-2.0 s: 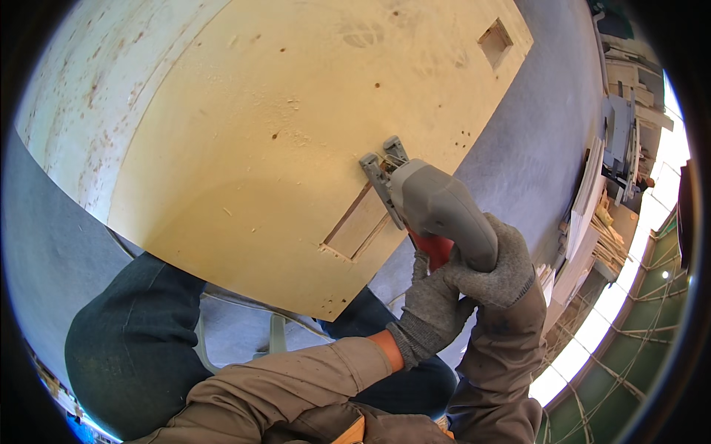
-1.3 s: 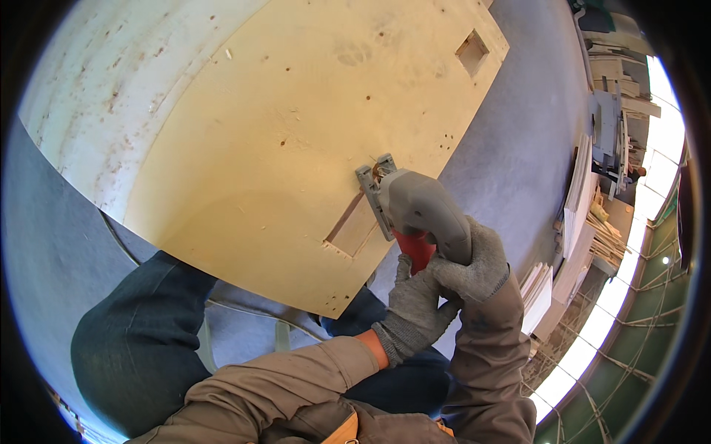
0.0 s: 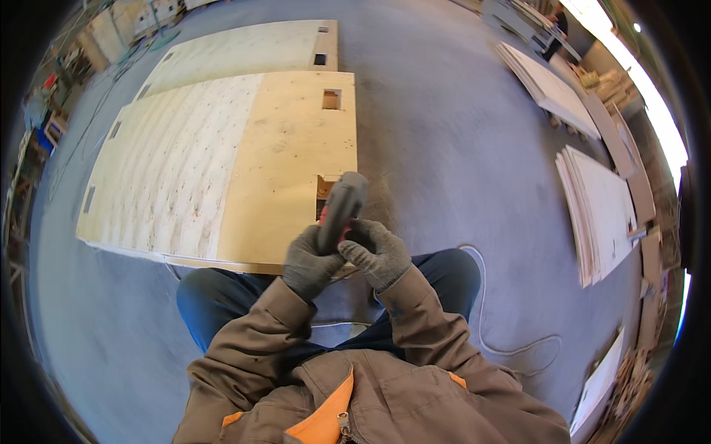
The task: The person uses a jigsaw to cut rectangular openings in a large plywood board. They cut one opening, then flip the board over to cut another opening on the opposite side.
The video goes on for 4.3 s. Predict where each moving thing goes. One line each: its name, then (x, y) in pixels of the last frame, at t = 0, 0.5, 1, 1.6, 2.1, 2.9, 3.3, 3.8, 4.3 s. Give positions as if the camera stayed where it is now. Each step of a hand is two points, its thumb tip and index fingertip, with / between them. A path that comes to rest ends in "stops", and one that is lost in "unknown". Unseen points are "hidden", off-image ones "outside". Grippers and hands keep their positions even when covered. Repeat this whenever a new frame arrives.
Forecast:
grey and red corded jigsaw: (342, 211) (312, 188) (303, 178) (293, 175) (292, 166) (302, 160) stops
left hand: (350, 255)/(340, 234) (287, 203)/(290, 190) (276, 187)/(280, 177) (267, 179)/(271, 170) (264, 166)/(268, 160) (282, 158)/(286, 152) (284, 159)/(288, 156) stops
right hand: (343, 247)/(353, 224) (320, 228)/(325, 221) (286, 201)/(292, 201) (280, 186)/(283, 189) (282, 173)/(285, 179) (305, 158)/(291, 162) (302, 159)/(294, 160) stops

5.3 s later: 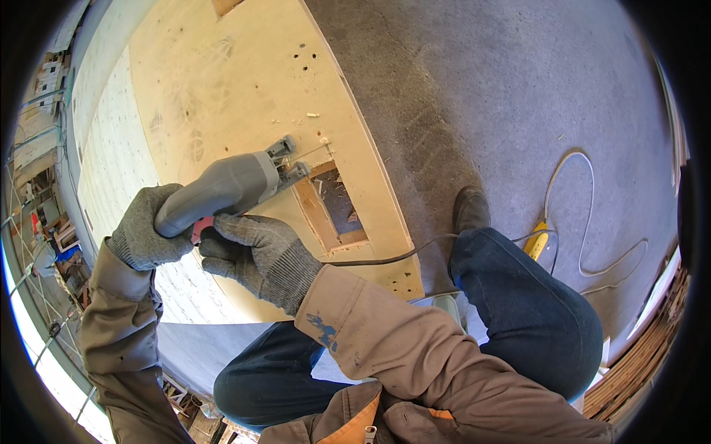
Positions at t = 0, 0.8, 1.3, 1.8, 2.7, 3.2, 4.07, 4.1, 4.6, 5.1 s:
grey and red corded jigsaw: (224, 191) (226, 191) (228, 189) (229, 188) (233, 184) (237, 181) (243, 178) stops
left hand: (189, 238)/(196, 215) (189, 239)/(199, 211) (195, 245)/(203, 207) (198, 245)/(205, 205) (202, 234)/(207, 202) (201, 235)/(209, 202) (204, 232)/(214, 196) stops
right hand: (222, 214)/(211, 220) (225, 218)/(214, 224) (229, 216)/(218, 225) (232, 214)/(221, 222) (234, 212)/(221, 222) (238, 210)/(225, 218) (243, 206)/(230, 214) stops

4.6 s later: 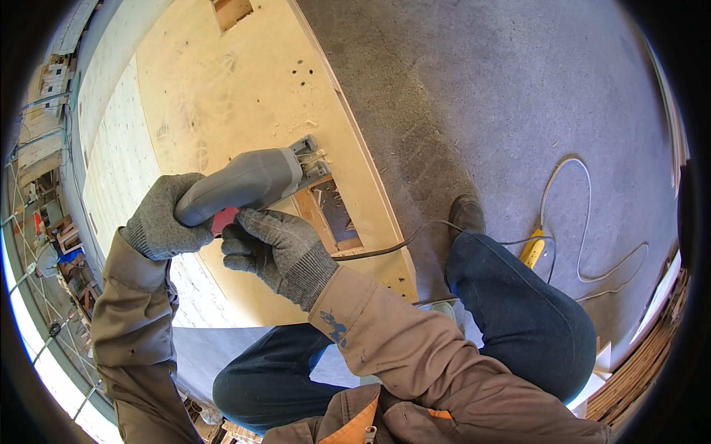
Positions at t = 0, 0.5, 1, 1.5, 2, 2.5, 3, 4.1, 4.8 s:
grey and red corded jigsaw: (247, 185) (247, 184) (249, 183) (251, 181) (253, 180) stops
left hand: (209, 234)/(218, 203) (212, 233)/(220, 200) (212, 233)/(219, 199) (213, 230)/(219, 199) (214, 230)/(221, 199) (215, 229)/(223, 198) (216, 228)/(225, 196) (222, 231)/(232, 193) (227, 206)/(217, 168)
right hand: (248, 212)/(234, 219) (248, 212)/(235, 220) (249, 212)/(235, 218) (252, 210)/(238, 217) (253, 210)/(240, 215) (255, 208)/(241, 216) (259, 206)/(243, 214) (260, 207)/(246, 215) (269, 262)/(270, 262)

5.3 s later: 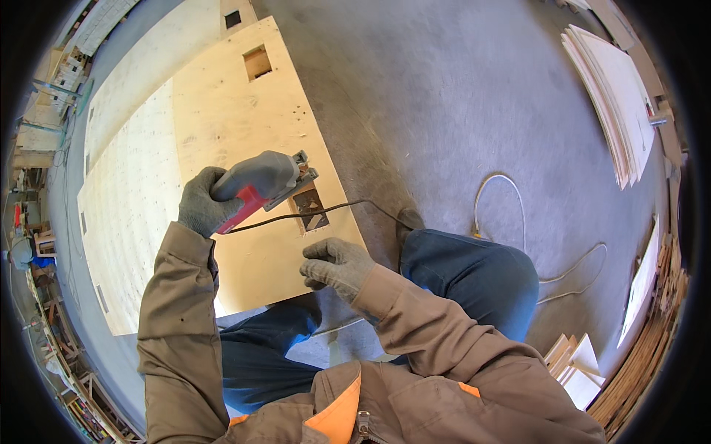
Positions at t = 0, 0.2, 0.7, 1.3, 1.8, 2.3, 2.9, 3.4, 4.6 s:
grey and red corded jigsaw: (258, 185) (237, 208) (179, 315) (198, 358) (207, 348) (213, 339) (220, 302) (208, 273) (274, 252)
left hand: (237, 200)/(228, 179) (217, 236)/(200, 211) (185, 361)/(162, 344) (212, 387)/(189, 375) (216, 378)/(191, 365) (222, 376)/(199, 366) (228, 329)/(213, 324) (216, 314)/(196, 302) (313, 293)/(271, 261)
right hand: (305, 265)/(305, 255) (319, 291)/(321, 274) (336, 315)/(330, 277) (340, 319)/(335, 285) (330, 360)/(311, 336) (334, 322)/(317, 293) (351, 304)/(349, 290) (325, 284)/(327, 269) (270, 299)/(301, 249)

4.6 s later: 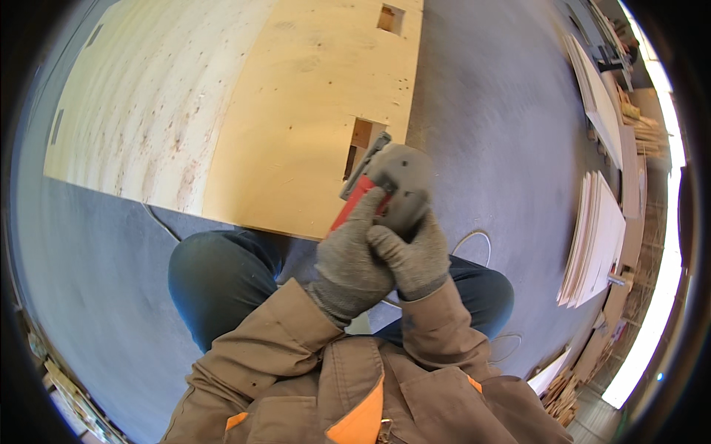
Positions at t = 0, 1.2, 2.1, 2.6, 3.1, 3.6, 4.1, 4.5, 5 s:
grey and red corded jigsaw: (386, 189) (402, 202) (385, 185) (386, 185) (385, 184) (381, 181) (376, 178) stops
left hand: (400, 246)/(377, 195) (414, 264)/(419, 229) (399, 215)/(402, 182) (403, 209)/(410, 182) (403, 209)/(408, 180) (401, 201)/(404, 172) (396, 199)/(400, 171) stops
right hand: (368, 231)/(396, 201) (439, 228)/(438, 201) (443, 217)/(427, 194) (420, 226)/(421, 202) (427, 223)/(415, 200) (427, 217)/(416, 201) (422, 212)/(410, 196) (426, 213)/(411, 193) (420, 212)/(407, 196)

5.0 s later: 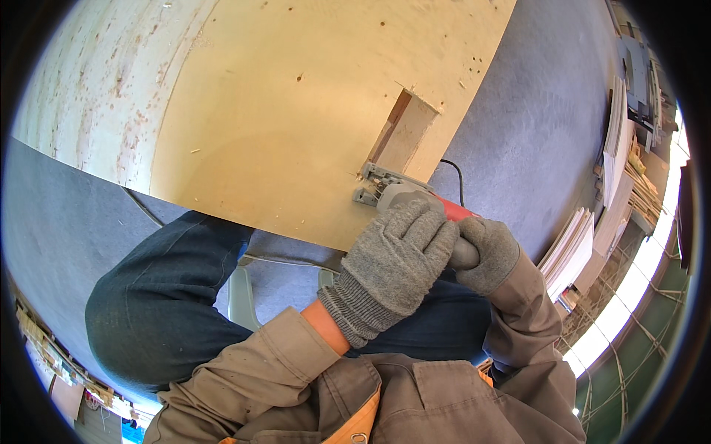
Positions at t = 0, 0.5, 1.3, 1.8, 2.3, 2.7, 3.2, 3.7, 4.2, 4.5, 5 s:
left hand: (432, 258)/(453, 222) (428, 262)/(449, 228) (420, 267)/(447, 233) (417, 269)/(444, 234) (415, 270)/(442, 233) (414, 270)/(438, 232) (412, 270)/(435, 231) (409, 269)/(433, 230) (418, 266)/(441, 231) (417, 263)/(441, 228) (384, 333)/(411, 325)
right hand: (452, 264)/(445, 239) (441, 268)/(444, 242) (438, 271)/(439, 245) (439, 272)/(438, 247) (436, 272)/(436, 246) (437, 271)/(436, 247) (435, 270)/(434, 245) (433, 270)/(431, 244) (438, 265)/(440, 235) (440, 261)/(439, 235) (435, 249)/(429, 220)

